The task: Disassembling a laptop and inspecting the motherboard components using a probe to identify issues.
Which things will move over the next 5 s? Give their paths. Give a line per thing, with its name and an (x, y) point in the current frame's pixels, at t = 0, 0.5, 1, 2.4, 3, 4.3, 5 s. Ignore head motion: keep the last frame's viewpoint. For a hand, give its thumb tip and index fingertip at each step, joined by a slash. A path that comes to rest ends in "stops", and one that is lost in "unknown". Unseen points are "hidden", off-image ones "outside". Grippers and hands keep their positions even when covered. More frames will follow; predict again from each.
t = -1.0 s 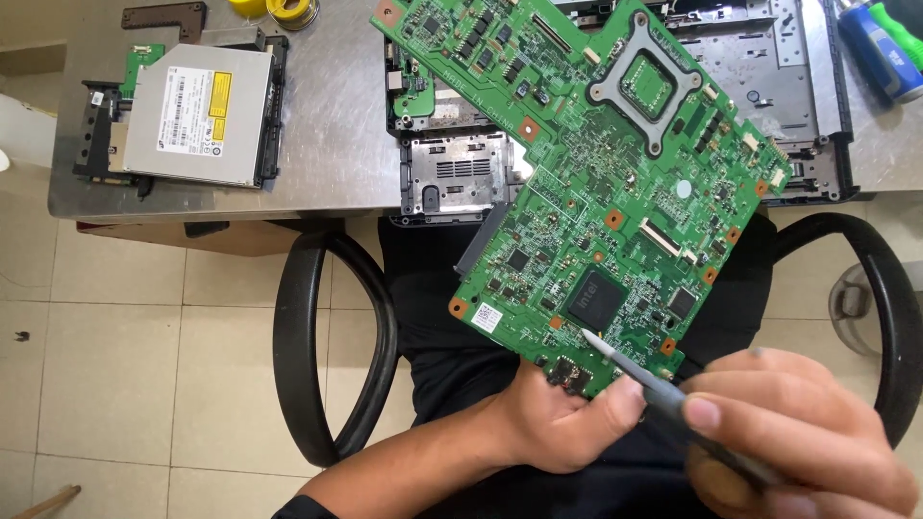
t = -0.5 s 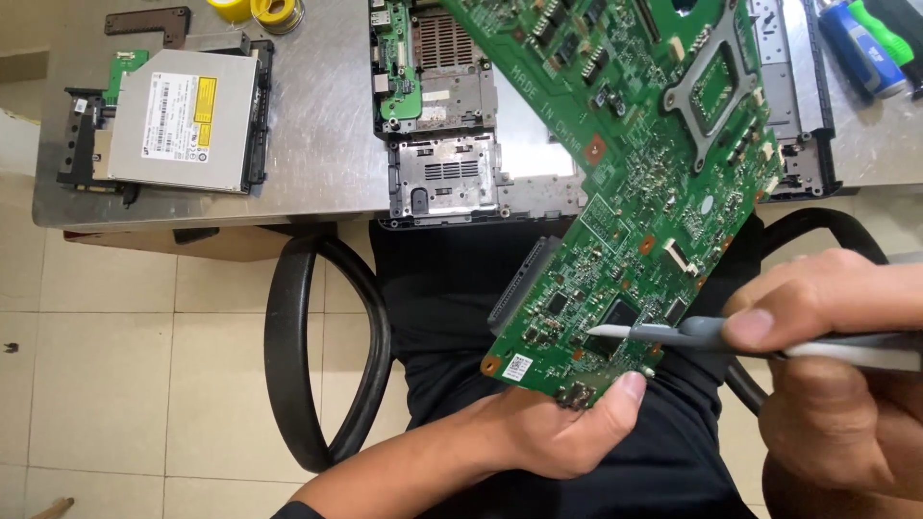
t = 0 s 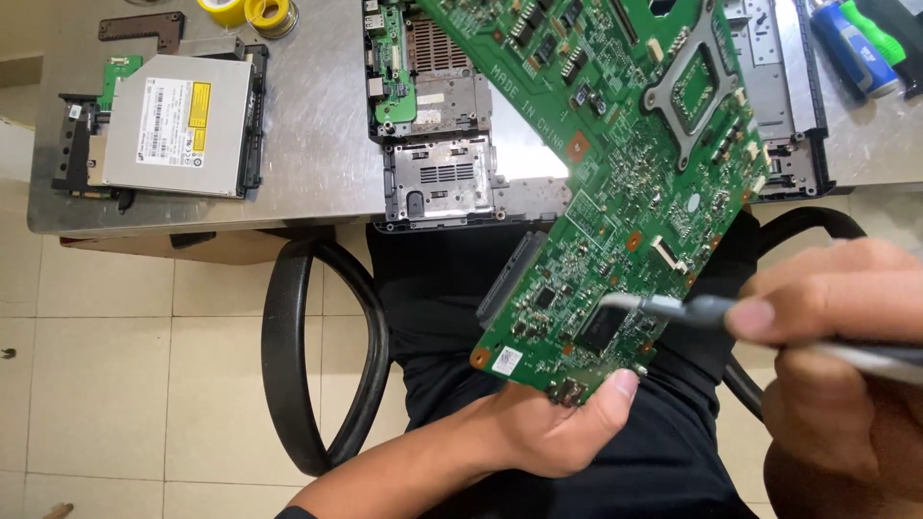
green laptop motherboard: (625, 202) (615, 198) (625, 201) (574, 201) (539, 196) (534, 182) (532, 185)
gray probe tool with white tip: (764, 327) (757, 323) (770, 320) (779, 357) (838, 236) (885, 314) (851, 342)
left hand: (630, 382)/(642, 374) (624, 378)/(644, 345) (626, 381)/(649, 353) (617, 398)/(634, 350) (613, 396)/(628, 350) (620, 381)/(592, 293) (621, 377)/(601, 302)
right hand: (811, 341)/(752, 324) (788, 358)/outside (815, 357)/(750, 301) (746, 365)/(874, 376) outside/(916, 182) outside outside

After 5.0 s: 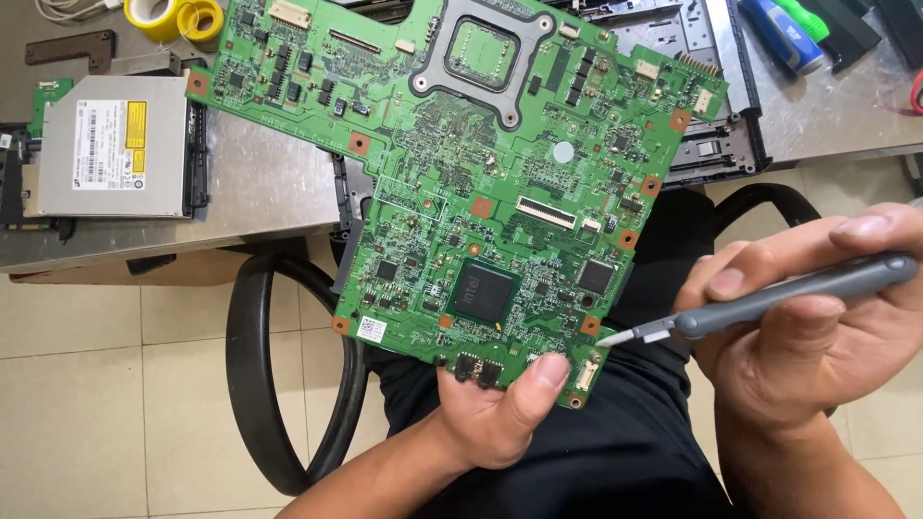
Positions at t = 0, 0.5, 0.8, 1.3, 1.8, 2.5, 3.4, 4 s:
green laptop motherboard: (461, 176) (460, 174) (459, 173) (459, 173) (487, 190) (493, 210) (501, 212) (524, 214)
gray probe tool with white tip: (760, 301) (744, 300) (745, 296) (721, 322) (688, 391) (719, 344) (705, 298) (638, 294)
left hand: (558, 360)/(535, 285) (556, 361)/(531, 283) (555, 360)/(534, 286) (556, 361)/(534, 284) (579, 376)/(593, 331) (576, 380)/(588, 328) (574, 379)/(595, 339) (574, 377)/(590, 330)
right hand: (817, 299)/(840, 251) (800, 296)/(833, 255) (803, 292)/(836, 257) (770, 341)/(822, 315) (691, 380)/(724, 391) (762, 346)/(829, 371) (744, 280)/(802, 275) (665, 295)/(738, 287)

